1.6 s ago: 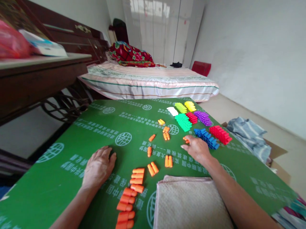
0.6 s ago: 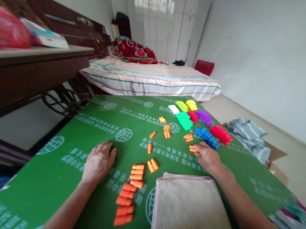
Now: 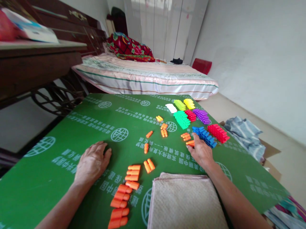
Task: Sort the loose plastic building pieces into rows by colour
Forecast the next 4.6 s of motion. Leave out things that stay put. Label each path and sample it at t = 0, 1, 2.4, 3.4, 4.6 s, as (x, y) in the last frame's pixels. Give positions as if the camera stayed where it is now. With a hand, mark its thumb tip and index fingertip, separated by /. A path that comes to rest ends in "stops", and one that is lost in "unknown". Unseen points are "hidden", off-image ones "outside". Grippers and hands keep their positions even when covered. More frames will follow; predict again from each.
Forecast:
single orange building piece: (149, 134) (149, 134) (197, 156) (194, 146) (193, 147)
right hand: (189, 146)/(193, 134) (175, 144)/(174, 138) (193, 157)/(194, 154) (190, 147)/(197, 133) (145, 153)/(147, 150)

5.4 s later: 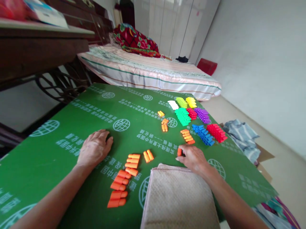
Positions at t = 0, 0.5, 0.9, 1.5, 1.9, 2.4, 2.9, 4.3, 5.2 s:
single orange building piece: (180, 152) (195, 145) stops
single orange building piece: (131, 172) (131, 172) (131, 172) (131, 172) (132, 174) (183, 155) (194, 150) (195, 147) (195, 147)
right hand: (180, 158)/(182, 157) (190, 146)/(195, 148) (190, 145)/(196, 147) (187, 148)/(191, 144) (134, 179)/(138, 180) (184, 158)/(185, 160) (199, 152)/(198, 147) (193, 147)/(198, 147) (133, 167)/(131, 166)

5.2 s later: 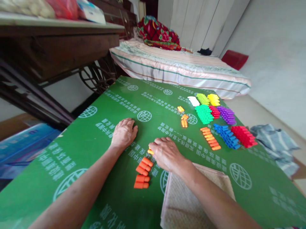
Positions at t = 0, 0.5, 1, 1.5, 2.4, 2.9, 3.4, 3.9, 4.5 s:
orange three-peg building piece: (152, 150) (216, 153) (221, 152) (220, 151) stops
right hand: (154, 153)/(152, 152) (218, 158)/(210, 149) (226, 158)/(216, 153) (225, 156)/(215, 152) (226, 157)/(217, 151) (226, 157)/(219, 150) (200, 125)/(191, 122) (187, 119)/(182, 120) (187, 119)/(186, 117)

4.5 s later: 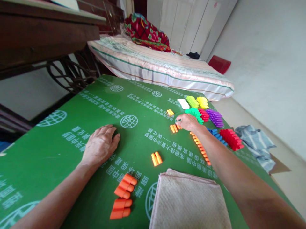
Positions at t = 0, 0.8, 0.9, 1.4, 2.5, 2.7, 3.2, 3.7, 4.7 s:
orange two-peg building piece: (179, 126) (182, 126) (181, 125) (189, 127) (196, 134) stops
right hand: (177, 124)/(176, 122) (184, 128)/(176, 128) (182, 129)/(177, 126) (191, 129)/(183, 124) (204, 139)/(194, 135) (203, 138)/(195, 136) (203, 138)/(195, 136) (197, 140)/(198, 133) (195, 138)/(195, 129)

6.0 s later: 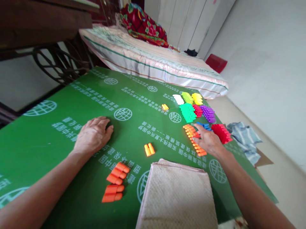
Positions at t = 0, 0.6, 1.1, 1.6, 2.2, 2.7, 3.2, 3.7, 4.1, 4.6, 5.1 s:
yellow-orange two-peg building piece: (165, 107) (165, 107) (165, 107) (162, 108) (201, 145) (197, 142) stops
right hand: (194, 138)/(194, 125) (193, 137)/(194, 125) (181, 125)/(181, 118) (164, 112)/(162, 112) (207, 149)/(200, 147) (203, 144)/(196, 144) (203, 143)/(199, 146) (203, 144)/(197, 138) (201, 143)/(195, 132) (205, 143)/(196, 134) (146, 153)/(149, 151)

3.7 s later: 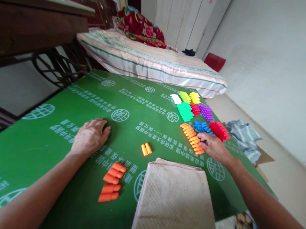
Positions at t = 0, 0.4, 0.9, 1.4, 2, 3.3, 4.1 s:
orange two-peg building piece: (146, 149) (146, 149) (146, 149) (145, 149) (189, 151) (198, 146) (198, 145)
right hand: (201, 142)/(195, 137) (199, 141)/(193, 131) (203, 142)/(194, 133) (143, 153)/(146, 151) (193, 153)/(185, 152) (202, 148)/(199, 148) (197, 148)/(199, 139)

